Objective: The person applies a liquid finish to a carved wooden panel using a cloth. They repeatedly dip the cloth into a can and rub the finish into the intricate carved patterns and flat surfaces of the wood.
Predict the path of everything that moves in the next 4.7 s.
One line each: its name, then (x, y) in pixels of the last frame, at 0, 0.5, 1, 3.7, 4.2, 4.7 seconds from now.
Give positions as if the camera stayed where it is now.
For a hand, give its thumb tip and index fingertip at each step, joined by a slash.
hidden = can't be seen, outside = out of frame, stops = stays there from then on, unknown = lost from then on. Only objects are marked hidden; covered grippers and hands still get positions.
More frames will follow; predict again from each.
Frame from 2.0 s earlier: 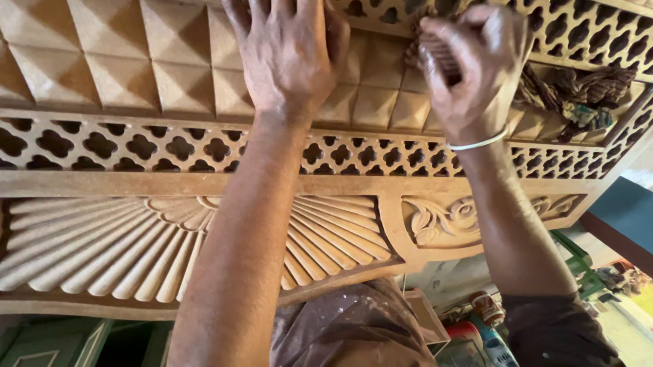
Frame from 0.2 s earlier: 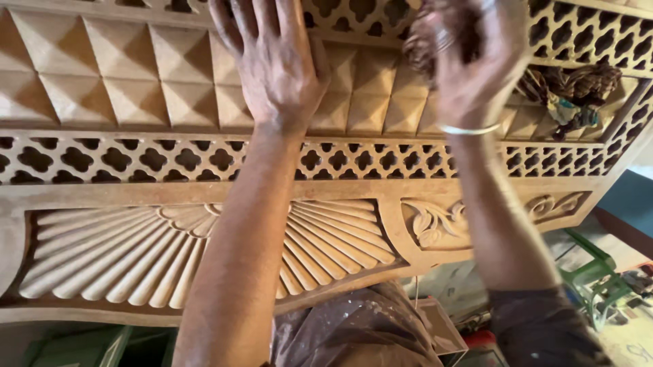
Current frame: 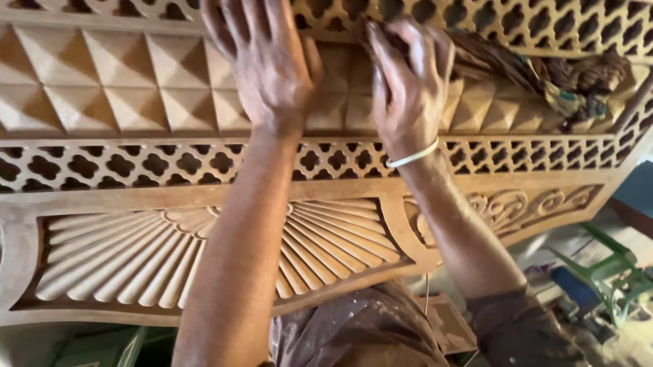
brown patterned cloth rag: (520, 71) (537, 79) (449, 45) (498, 90) (459, 31) (497, 46)
left hand: (266, 25)/outside (298, 26)/outside (297, 22)/outside unknown
right hand: (376, 54)/(371, 29) (402, 31)/outside outside (383, 41)/outside (427, 10)/outside (495, 41)/(501, 0)

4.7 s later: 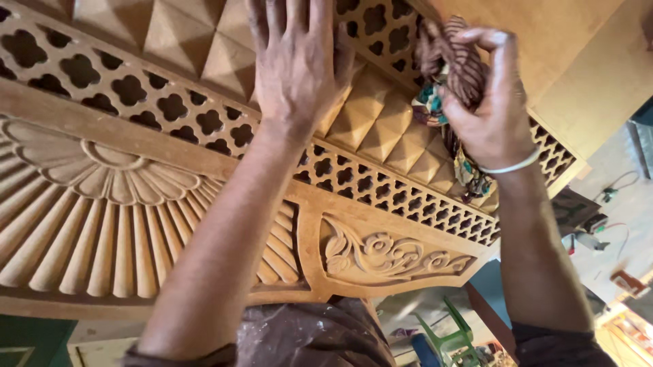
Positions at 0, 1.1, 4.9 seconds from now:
brown patterned cloth rag: (454, 87) (412, 75) (436, 104)
left hand: (342, 17)/outside (347, 31)/outside unknown
right hand: (453, 83)/(470, 46) (404, 48)/(418, 37) (451, 83)/(453, 74)

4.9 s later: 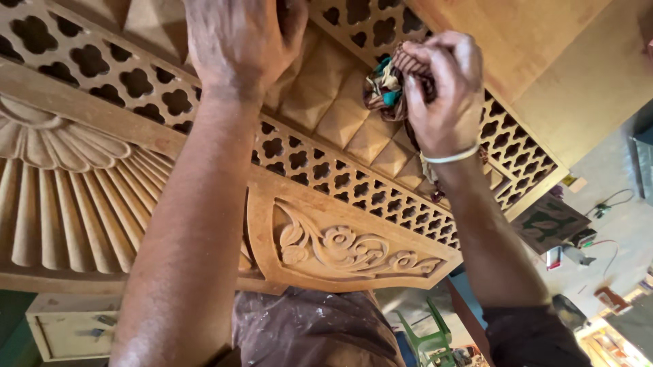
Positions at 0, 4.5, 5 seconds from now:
brown patterned cloth rag: (398, 87) (417, 121) (416, 117)
right hand: (416, 63)/(417, 52) (431, 17)/(432, 5) (422, 28)/(426, 29)

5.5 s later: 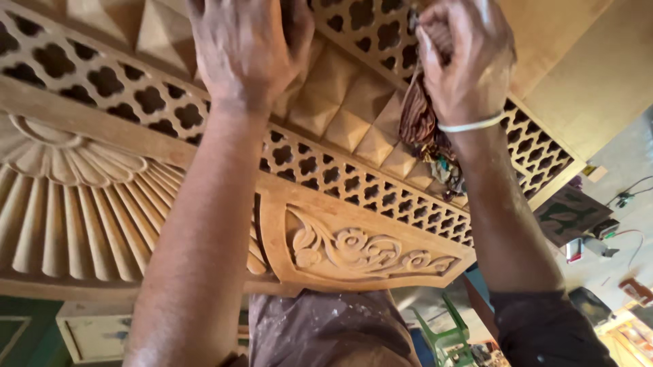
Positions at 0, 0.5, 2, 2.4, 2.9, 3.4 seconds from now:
brown patterned cloth rag: (421, 114) (419, 108) (428, 95) (470, 124) (465, 148) (502, 188)
right hand: (423, 18)/(432, 8) (425, 9)/(427, 3) (443, 51)/(464, 40) (531, 81)/(534, 64) (461, 164)/(493, 143) (517, 241)/(520, 257)

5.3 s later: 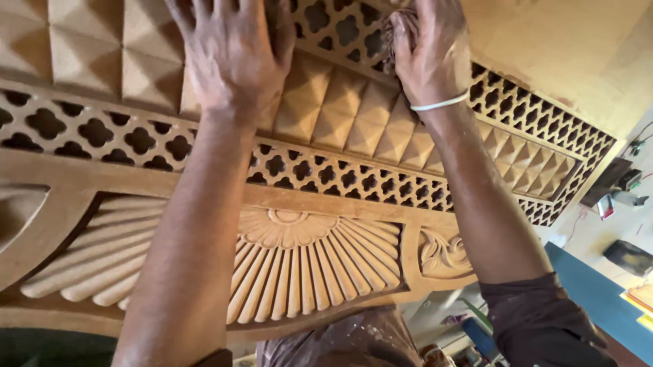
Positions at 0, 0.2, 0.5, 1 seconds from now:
brown patterned cloth rag: (396, 49) (404, 52) (465, 109) (468, 121)
right hand: (408, 24)/(409, 18) (391, 51)/(410, 29) (409, 42)/outside (404, 44)/(418, 22)

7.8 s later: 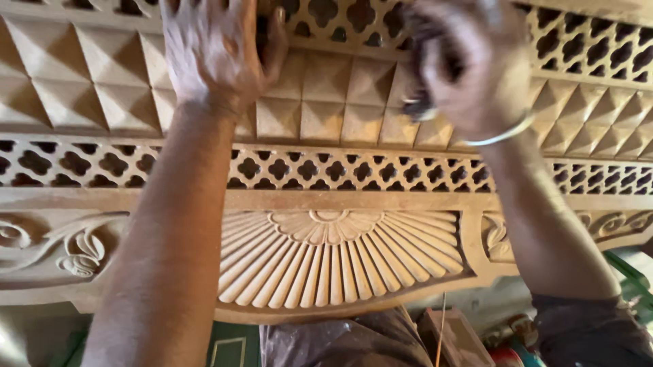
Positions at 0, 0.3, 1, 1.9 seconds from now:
brown patterned cloth rag: (428, 71) (406, 67) (416, 76) (450, 60)
right hand: (434, 33)/(428, 13) (411, 47)/(411, 24) (411, 8)/(412, 10) (441, 31)/(436, 17)

